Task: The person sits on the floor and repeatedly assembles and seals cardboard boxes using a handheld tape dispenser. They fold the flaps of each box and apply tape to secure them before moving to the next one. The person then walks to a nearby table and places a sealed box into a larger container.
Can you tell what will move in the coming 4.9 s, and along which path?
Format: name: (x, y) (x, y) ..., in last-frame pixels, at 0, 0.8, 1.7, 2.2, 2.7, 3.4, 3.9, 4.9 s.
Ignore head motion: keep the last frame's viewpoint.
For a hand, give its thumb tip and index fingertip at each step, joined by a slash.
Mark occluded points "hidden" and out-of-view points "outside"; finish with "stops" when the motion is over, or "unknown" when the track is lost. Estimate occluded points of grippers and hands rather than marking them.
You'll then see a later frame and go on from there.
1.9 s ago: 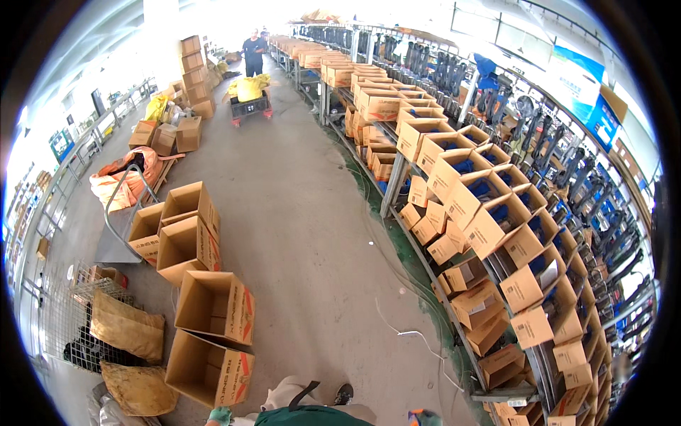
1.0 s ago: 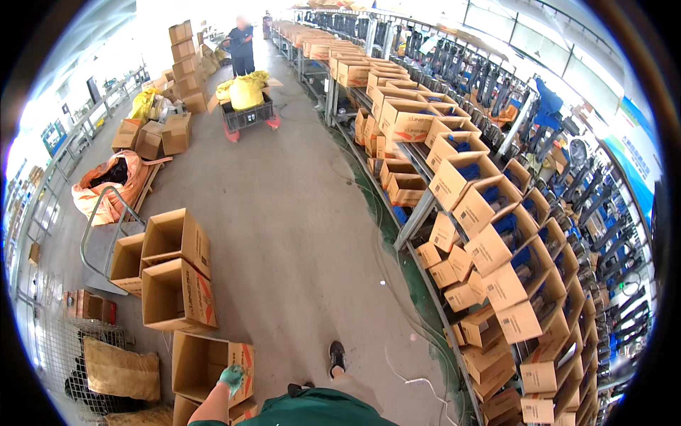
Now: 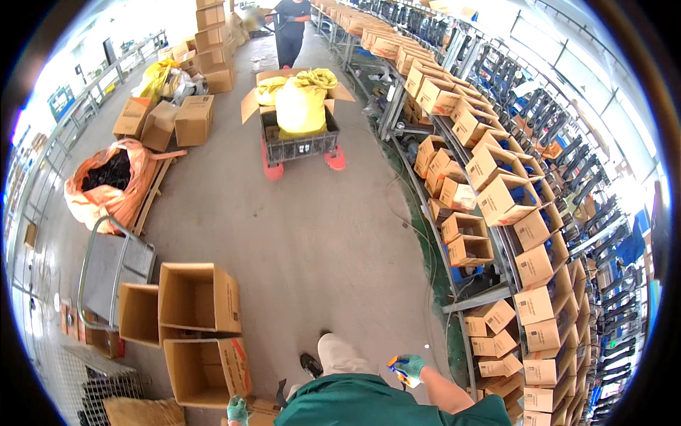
blue and yellow tape dispenser: (401, 371) (315, 218) (255, 142) (252, 110) (265, 82) (279, 57) (295, 54) (310, 37)
left hand: (241, 400)/(239, 395) (192, 308)/(193, 308) (158, 168)/(159, 170) (181, 116)/(182, 117) (209, 83)/(209, 83) (242, 59)/(242, 60) (255, 48)/(255, 49) (289, 27)/(289, 28)
right hand: (396, 366)/(395, 362) (310, 214)/(311, 218) (251, 138)/(254, 142) (252, 108)/(253, 110) (253, 98)/(253, 101) (279, 56)/(281, 59) (295, 54)/(295, 56) (310, 36)/(311, 38)

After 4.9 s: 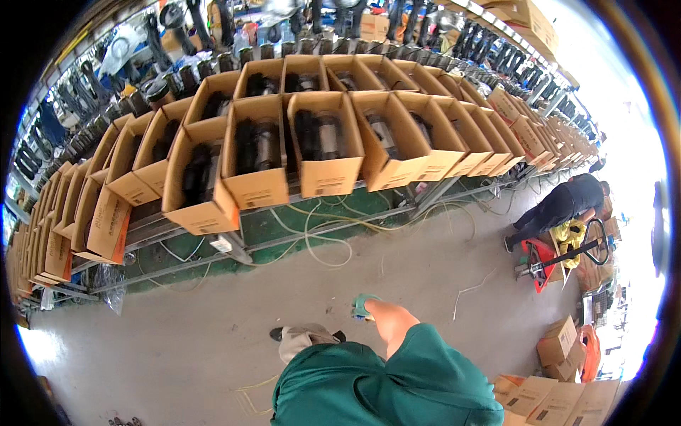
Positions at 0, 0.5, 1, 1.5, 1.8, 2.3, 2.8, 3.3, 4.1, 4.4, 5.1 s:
blue and yellow tape dispenser: (362, 312) (233, 307) (173, 336) (90, 306) (86, 333) (82, 343) (33, 304) (26, 277) stops
left hand: (240, 418)/(244, 416) outside (132, 409)/(134, 409) (104, 401)/(107, 402) (59, 349)/(61, 348) (25, 281)/(27, 282) (30, 291)/(32, 292) (25, 245)/(24, 236) (28, 248)/(30, 244) (34, 254)/(36, 251) (27, 237)/(28, 235)
right hand: (352, 313)/(352, 310) (221, 307)/(227, 308) (166, 331)/(170, 329) (88, 308)/(91, 307) (83, 330)/(87, 330) (80, 335)/(82, 335) (31, 309)/(33, 303) (26, 283)/(27, 277) stops

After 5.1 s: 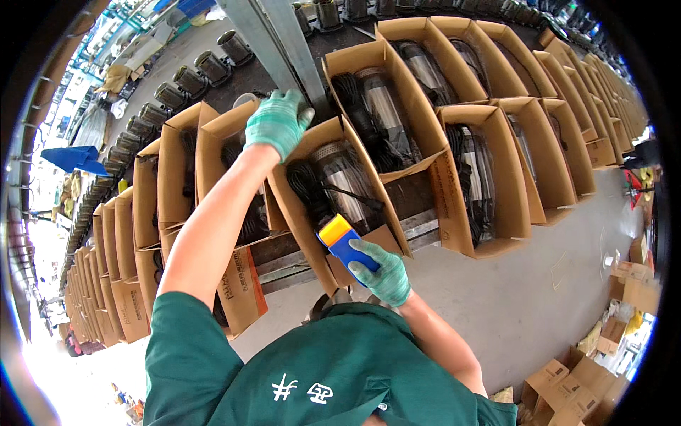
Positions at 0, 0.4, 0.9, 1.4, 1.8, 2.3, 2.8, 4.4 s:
blue and yellow tape dispenser: (347, 246) (341, 249) (351, 251) (376, 218) (379, 216) (384, 227) (393, 228) (357, 222)
cardboard pump box: (338, 200) (334, 207) (333, 210) (328, 218) (338, 207) (343, 213) (348, 213) (339, 211)
left hand: (312, 115)/(299, 114) (342, 133)/(320, 140) (331, 163)/(316, 154) (300, 238)/(274, 201) (349, 231)/(328, 205) (335, 205)/(315, 184) (332, 173)/(327, 154) (291, 153)/(290, 150)
right hand: (352, 267)/(354, 243) (346, 266)/(348, 242) (367, 277)/(367, 247) (383, 227)/(385, 205) (388, 223)/(389, 202) (392, 236)/(392, 213) (399, 237)/(403, 215) (355, 236)/(364, 212)

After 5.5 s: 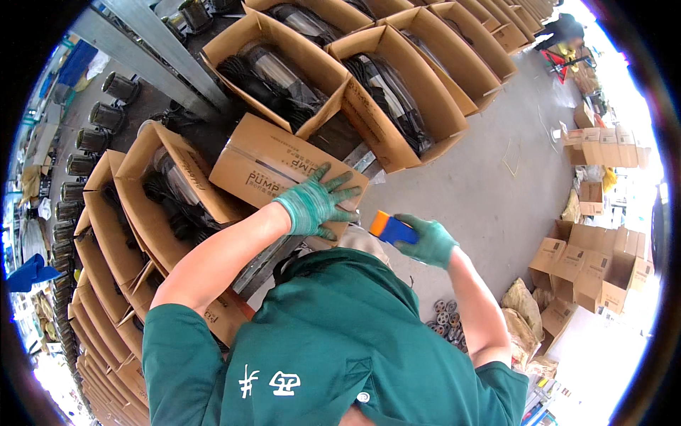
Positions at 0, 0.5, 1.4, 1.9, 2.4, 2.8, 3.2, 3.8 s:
blue and yellow tape dispenser: (394, 230) (435, 226) (386, 122) (481, 158) (413, 124) (430, 129) (436, 125) (445, 111)
cardboard pump box: (277, 77) (277, 77) (273, 72) (275, 69) (277, 62) stops
left hand: (333, 235)/(354, 212) (343, 211)/(359, 191) (289, 115)/(266, 108) (297, 94)/(277, 79) (386, 155)/(381, 135) (377, 75)/(365, 59) (362, 97)/(348, 89) (366, 92)/(356, 79)
right hand: (397, 244)/(396, 217) (452, 221)/(436, 208) (408, 137)/(392, 107) (501, 166)/(488, 146) (419, 130)/(422, 113) (438, 139)/(434, 119) (446, 136)/(439, 116) (459, 118)/(449, 104)

